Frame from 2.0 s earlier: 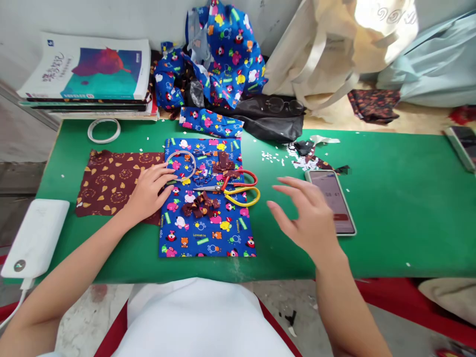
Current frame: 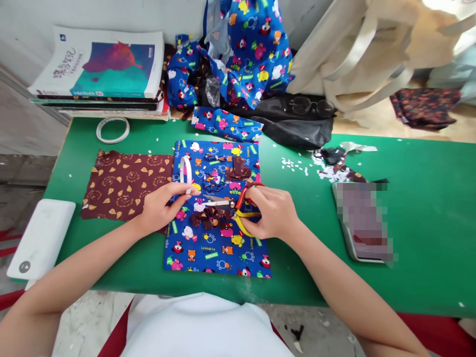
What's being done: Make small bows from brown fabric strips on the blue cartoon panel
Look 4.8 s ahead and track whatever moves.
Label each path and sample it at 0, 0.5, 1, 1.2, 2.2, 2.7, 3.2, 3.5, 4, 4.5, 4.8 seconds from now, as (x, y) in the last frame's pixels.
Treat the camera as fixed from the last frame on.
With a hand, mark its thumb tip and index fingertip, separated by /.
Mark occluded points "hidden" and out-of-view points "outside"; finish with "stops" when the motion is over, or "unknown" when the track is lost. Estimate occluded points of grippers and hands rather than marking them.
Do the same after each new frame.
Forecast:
scissors with red and yellow handles: (238, 206) (231, 199) (232, 198) (231, 197) (230, 199) (228, 202) (225, 201) (225, 201) (226, 201) (226, 200) (235, 192)
left hand: (189, 197)/(193, 188) (189, 199)/(189, 187) (190, 200)/(192, 177) (189, 201)/(193, 187) (187, 197)/(190, 192) (189, 199)/(193, 196) (190, 200)/(194, 190) (191, 200)/(195, 191) (191, 199)/(194, 195) (185, 198)/(193, 197) (181, 188)/(187, 188)
right hand: (241, 212)/(245, 206) (232, 204)/(237, 197) (231, 202)/(241, 195) (231, 202)/(241, 194) (230, 205)/(239, 195) (228, 204)/(237, 197) (227, 205)/(236, 201) (228, 206)/(234, 200) (228, 206)/(236, 200) (229, 203)/(238, 200) (238, 197)/(245, 193)

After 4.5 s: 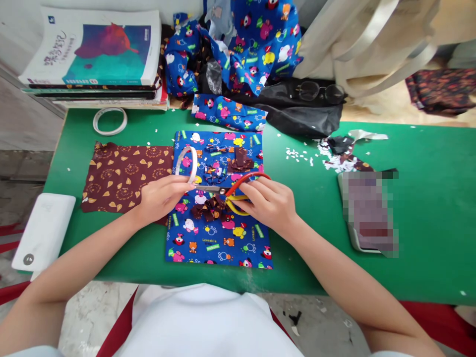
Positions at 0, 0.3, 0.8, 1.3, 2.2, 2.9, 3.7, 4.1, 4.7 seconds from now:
scissors with red and yellow handles: (228, 192) (236, 184) (246, 180) (244, 187) (248, 190) (253, 193) stops
thin white tape roll: (187, 166) (181, 158) stops
small brown fabric strip: hidden hidden hidden hidden hidden (220, 225) (217, 217) (218, 213) (213, 217)
left hand: (185, 190)/(194, 190) (180, 180)/(187, 180) (183, 173)/(185, 175) (184, 178)/(186, 178) (195, 191)/(197, 193) (210, 228)/(215, 232) (213, 223)/(209, 229) (213, 221)/(210, 222) (210, 219)/(206, 218)
right hand: (231, 195)/(240, 192) (239, 189)/(247, 185) (253, 183)/(254, 177) (256, 191)/(252, 184) (245, 179)/(247, 182) (228, 233)/(225, 242) (223, 222)/(219, 219) (222, 212)/(224, 216) (216, 215)/(216, 219)

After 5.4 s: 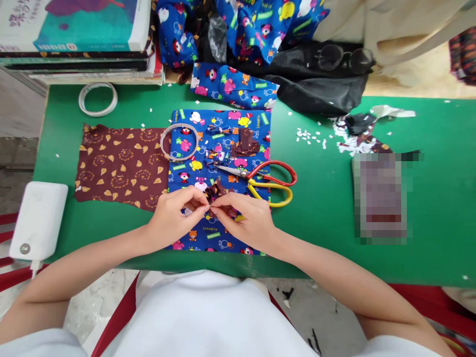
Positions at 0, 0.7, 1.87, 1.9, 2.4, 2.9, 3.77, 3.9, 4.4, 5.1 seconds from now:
small brown fabric strip: (210, 208) (215, 208) (214, 185) (214, 179) (216, 168) (216, 172) stops
left hand: (206, 206)/(206, 208) (210, 210)/(214, 210) (209, 181)/(207, 190) (209, 177)/(207, 185) (207, 169)/(206, 174) (209, 170)/(207, 175) (208, 170)/(207, 174) (209, 169)/(207, 174) (215, 164)/(212, 171) (213, 167)/(210, 173)
right hand: (215, 206)/(213, 210) (218, 209)/(216, 213) (217, 181)/(221, 193) (218, 177)/(221, 188) (219, 168)/(223, 178) (220, 168)/(225, 181) (221, 168)/(225, 179) (222, 168)/(229, 177) (224, 165)/(229, 171) (223, 167)/(229, 175)

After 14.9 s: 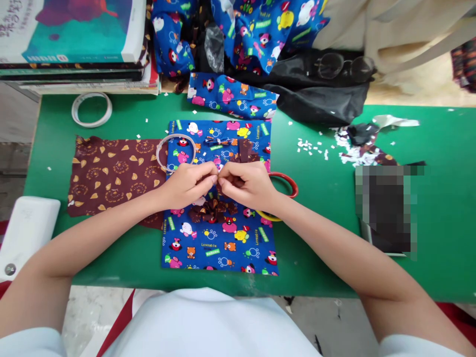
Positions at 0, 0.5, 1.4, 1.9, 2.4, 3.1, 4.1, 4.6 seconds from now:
small brown fabric strip: (219, 184) (219, 184) (220, 185) (220, 184) (220, 185) (223, 183) (221, 175) (219, 176)
right hand: (222, 179)/(226, 189) (222, 179)/(226, 189) (222, 181)/(227, 189) (222, 180)/(227, 189) (222, 181)/(227, 189) (226, 178)/(230, 187) (224, 168)/(225, 177) (220, 172)/(224, 177)

